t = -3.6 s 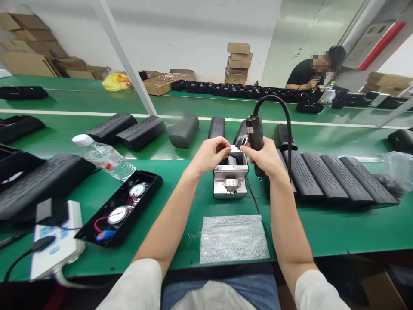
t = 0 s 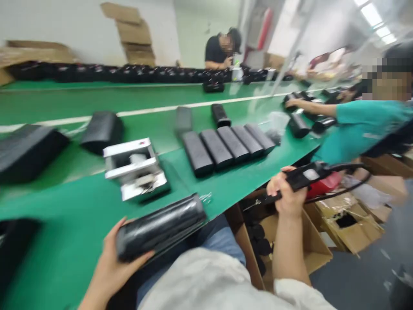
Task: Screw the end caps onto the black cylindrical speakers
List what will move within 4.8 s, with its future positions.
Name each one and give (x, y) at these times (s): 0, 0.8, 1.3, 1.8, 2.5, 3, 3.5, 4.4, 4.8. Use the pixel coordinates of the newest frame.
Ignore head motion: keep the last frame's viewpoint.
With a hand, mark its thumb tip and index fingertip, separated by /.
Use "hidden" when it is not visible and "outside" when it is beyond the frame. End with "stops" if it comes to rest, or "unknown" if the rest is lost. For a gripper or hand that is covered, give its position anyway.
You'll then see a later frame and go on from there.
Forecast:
black electric screwdriver: (298, 180) (78, 133) (119, 128) (67, 188) (35, 209) (75, 184) (111, 161) (82, 163) (67, 174)
black cylindrical speaker: hidden (171, 226) (168, 228) (167, 228) (166, 235) (173, 231) (173, 225) stops
right hand: (277, 178)/(285, 172) (26, 157)/(91, 137) (93, 128)/(99, 126) (18, 161)/(47, 172) (9, 229)/(35, 208) unknown

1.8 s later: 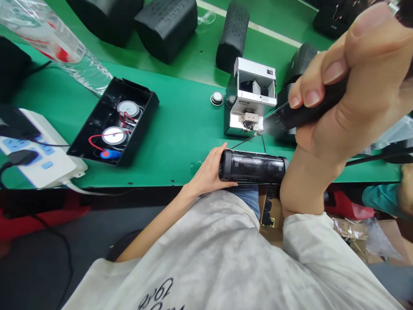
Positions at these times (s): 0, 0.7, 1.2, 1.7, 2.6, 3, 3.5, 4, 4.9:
black electric screwdriver: (336, 90) (289, 97) (345, 90) (408, 82) (380, 64) (372, 72) hidden hidden outside
left hand: (238, 185)/(229, 142) (239, 194)/(232, 153) (240, 192)/(233, 152) (237, 183)/(230, 147) (237, 184)/(231, 147) (237, 184)/(231, 147) (242, 191)/(236, 152) (239, 193)/(232, 153) (232, 183)/(227, 147)
right hand: (348, 11)/(355, 53) (239, 104)/(258, 93) unknown

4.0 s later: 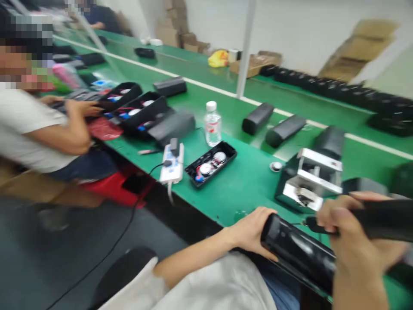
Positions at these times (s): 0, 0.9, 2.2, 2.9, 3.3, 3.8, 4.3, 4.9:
black cylindrical speaker: (302, 254) (300, 251) (296, 247) (295, 247) (296, 248) (297, 246) (298, 246) (295, 244)
left hand: (279, 272)/(282, 217) (272, 252)/(279, 209) (270, 252)/(274, 205) (272, 253)/(273, 210) (272, 253)/(273, 211) (270, 252)/(274, 207) (271, 253)/(275, 207) (271, 252)/(272, 206)

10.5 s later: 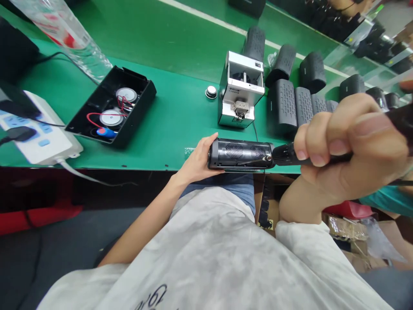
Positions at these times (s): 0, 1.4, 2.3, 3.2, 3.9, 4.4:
black electric screwdriver: (368, 136) (384, 31) (330, 4) outside (358, 153) outside
black cylindrical speaker: (241, 156) (242, 155) (240, 156) (239, 155) (232, 157) (240, 156)
left hand: (224, 172)/(217, 133) (220, 170)/(216, 134) (221, 171)/(216, 134) (222, 171)/(212, 133) (216, 165)/(212, 137) (220, 170)/(215, 135)
right hand: (342, 114)/(365, 153) outside/(363, 14) outside/(299, 5) (367, 130)/(412, 128) (285, 146)/(308, 139) outside/(407, 21)

